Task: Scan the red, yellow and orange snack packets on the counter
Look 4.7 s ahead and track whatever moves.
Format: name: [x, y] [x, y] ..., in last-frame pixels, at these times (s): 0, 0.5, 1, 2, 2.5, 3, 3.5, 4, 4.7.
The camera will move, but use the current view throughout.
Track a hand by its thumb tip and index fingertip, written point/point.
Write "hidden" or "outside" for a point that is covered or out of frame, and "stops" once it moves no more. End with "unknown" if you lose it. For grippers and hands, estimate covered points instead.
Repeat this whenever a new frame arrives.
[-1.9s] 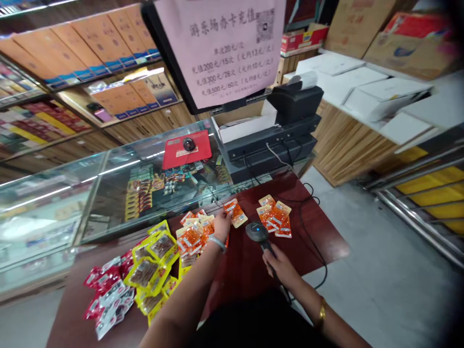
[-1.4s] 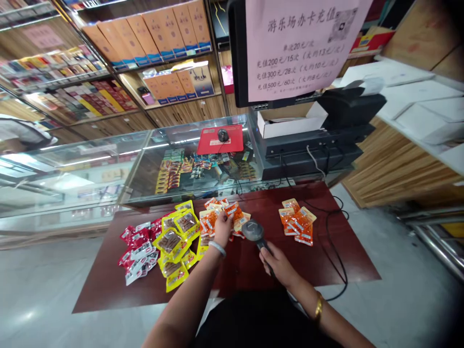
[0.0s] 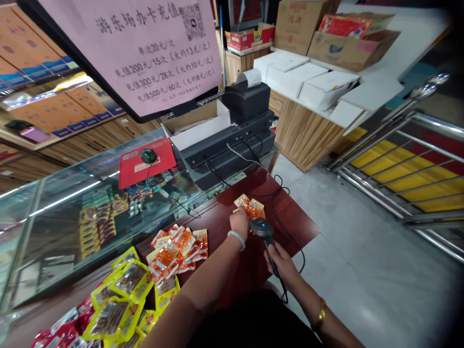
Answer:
handheld barcode scanner: [263, 232] [224, 242] [198, 260] [250, 232] [217, 246] [198, 265] [235, 238] [263, 228] [236, 238]
orange snack packet: [242, 206] [217, 233] [211, 237] [199, 245] hidden hidden hidden hidden hidden
orange snack packet: hidden [242, 224] [242, 224] [243, 219] [213, 233] [182, 257] stops
orange snack packet: [245, 207] [245, 207] [245, 207] [245, 207] [245, 207] [245, 207] [245, 207] [246, 203] [227, 229]
left hand: [250, 218]/[245, 212] [216, 245]/[212, 240] unknown
right hand: [269, 244]/[264, 244] [230, 256]/[234, 260] [205, 272]/[212, 275] [254, 246]/[253, 245] [225, 260]/[228, 264] [205, 279]/[213, 283] [242, 252]/[243, 255] [268, 242]/[264, 240] [242, 252]/[243, 255]

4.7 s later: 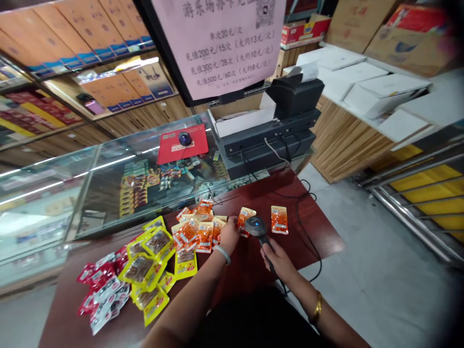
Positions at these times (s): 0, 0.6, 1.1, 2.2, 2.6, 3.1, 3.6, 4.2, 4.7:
handheld barcode scanner: [257, 230] [217, 246] [249, 234] [255, 233] [220, 243] [208, 260] [215, 277] [225, 265] [244, 246]
orange snack packet: [246, 220] [208, 234] [203, 234] hidden hidden hidden hidden hidden hidden
orange snack packet: [279, 219] [279, 219] [279, 219] [234, 231] [215, 236] [200, 239] hidden hidden hidden
orange snack packet: hidden hidden hidden hidden hidden hidden hidden [202, 244] [234, 231]
left hand: [240, 228]/[238, 220] [209, 248]/[207, 244] [238, 232]/[237, 222] unknown
right hand: [263, 244]/[261, 248] [223, 260]/[228, 266] [255, 250]/[255, 255] [262, 248]/[261, 253] [225, 256]/[231, 262] [213, 278]/[219, 278] [217, 303]/[225, 296] [233, 285]/[236, 281] [256, 261]/[258, 267]

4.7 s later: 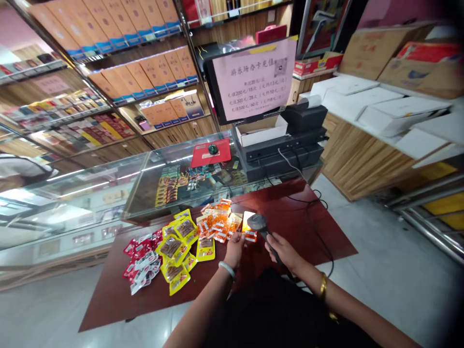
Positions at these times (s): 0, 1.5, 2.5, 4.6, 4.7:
handheld barcode scanner: [259, 226] [244, 230] [277, 220] [271, 223] [272, 222]
orange snack packet: [249, 225] [280, 210] stops
orange snack packet: hidden hidden [265, 215] [270, 199] [270, 199]
right hand: [268, 236]/[269, 245] [250, 239]/[252, 248] [284, 231]/[281, 238] [277, 233]/[274, 239] [279, 232]/[276, 239]

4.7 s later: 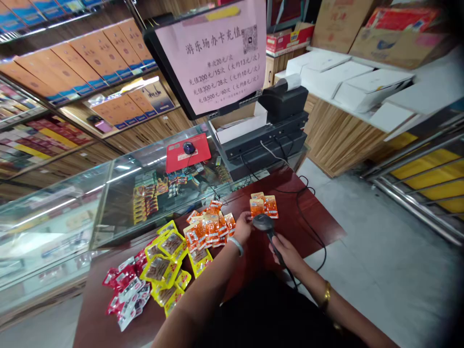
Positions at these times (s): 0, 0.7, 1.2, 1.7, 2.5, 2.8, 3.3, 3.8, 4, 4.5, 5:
handheld barcode scanner: [265, 225] [245, 233] [251, 236] [255, 232] [266, 222] [249, 230] [240, 237] [242, 237] [246, 235] [255, 226] [260, 226]
orange snack packet: hidden [227, 231] [231, 240] [243, 231] [268, 203] stops
orange snack packet: hidden hidden hidden hidden hidden hidden [218, 234] [231, 236] [234, 235] [247, 227] [282, 222]
left hand: [257, 221]/[253, 215] [243, 251]/[242, 235] [236, 245]/[231, 229] [247, 237]/[246, 239] [250, 223]/[247, 216] [217, 235]/[205, 228] [217, 243]/[213, 242] [234, 244]/[223, 236] [231, 243]/[230, 242] [245, 232]/[244, 234] [243, 231]/[236, 217]
right hand: [273, 237]/[270, 242] [253, 243]/[254, 249] [258, 248]/[258, 253] [264, 246]/[264, 251] [272, 234]/[271, 240] [256, 241]/[258, 249] [247, 248]/[250, 255] [250, 247]/[251, 254] [255, 245]/[255, 253] [264, 237]/[263, 244] [268, 237]/[267, 244]

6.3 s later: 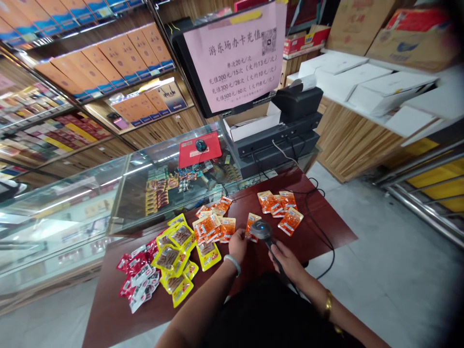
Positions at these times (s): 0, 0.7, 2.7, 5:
handheld barcode scanner: [262, 233] [270, 227] [262, 226] [277, 232]
orange snack packet: [253, 226] [276, 216] hidden hidden
orange snack packet: [227, 229] [229, 229] [271, 216] hidden
orange snack packet: hidden hidden [223, 206] [268, 215]
left hand: [249, 237]/[249, 235] [254, 236]/[248, 221] [236, 218]/[233, 212] [265, 211]/[262, 208]
right hand: [271, 245]/[271, 251] [278, 238]/[279, 247] [268, 236]/[270, 244] [284, 244]/[282, 251]

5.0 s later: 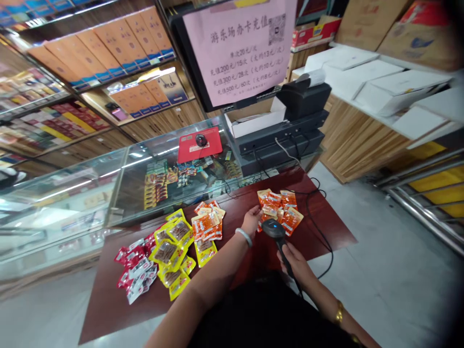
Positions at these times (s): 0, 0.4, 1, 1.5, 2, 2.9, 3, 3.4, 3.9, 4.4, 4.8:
handheld barcode scanner: [275, 232] [253, 235] [241, 240] [240, 236] [259, 233] [236, 245] [235, 246] [238, 244] [247, 239] [263, 230] [273, 227]
orange snack packet: [267, 215] [264, 224] [264, 224] hidden hidden hidden hidden hidden hidden hidden hidden
orange snack packet: hidden [203, 219] [196, 226] [223, 229] [248, 226] [253, 232] [253, 232] [253, 232] hidden hidden hidden
orange snack packet: hidden hidden hidden hidden hidden [198, 228] [198, 229] [210, 236] [230, 230] [252, 222] [265, 212]
left hand: [264, 210]/[261, 207] [210, 226]/[205, 217] [207, 233]/[203, 224] [226, 236]/[220, 230] [251, 231]/[247, 226] [210, 243]/[201, 233] [208, 245]/[201, 232] [213, 237]/[212, 238] [240, 238]/[236, 228] [260, 235]/[259, 232] [266, 223]/[262, 215]
right hand: [281, 245]/[280, 251] [261, 247]/[263, 254] [249, 251]/[253, 258] [249, 247]/[253, 255] [266, 244]/[269, 251] [244, 256]/[245, 257] [242, 257]/[245, 259] [245, 256]/[248, 260] [254, 252]/[259, 260] [272, 242]/[272, 249] [281, 239]/[282, 249]

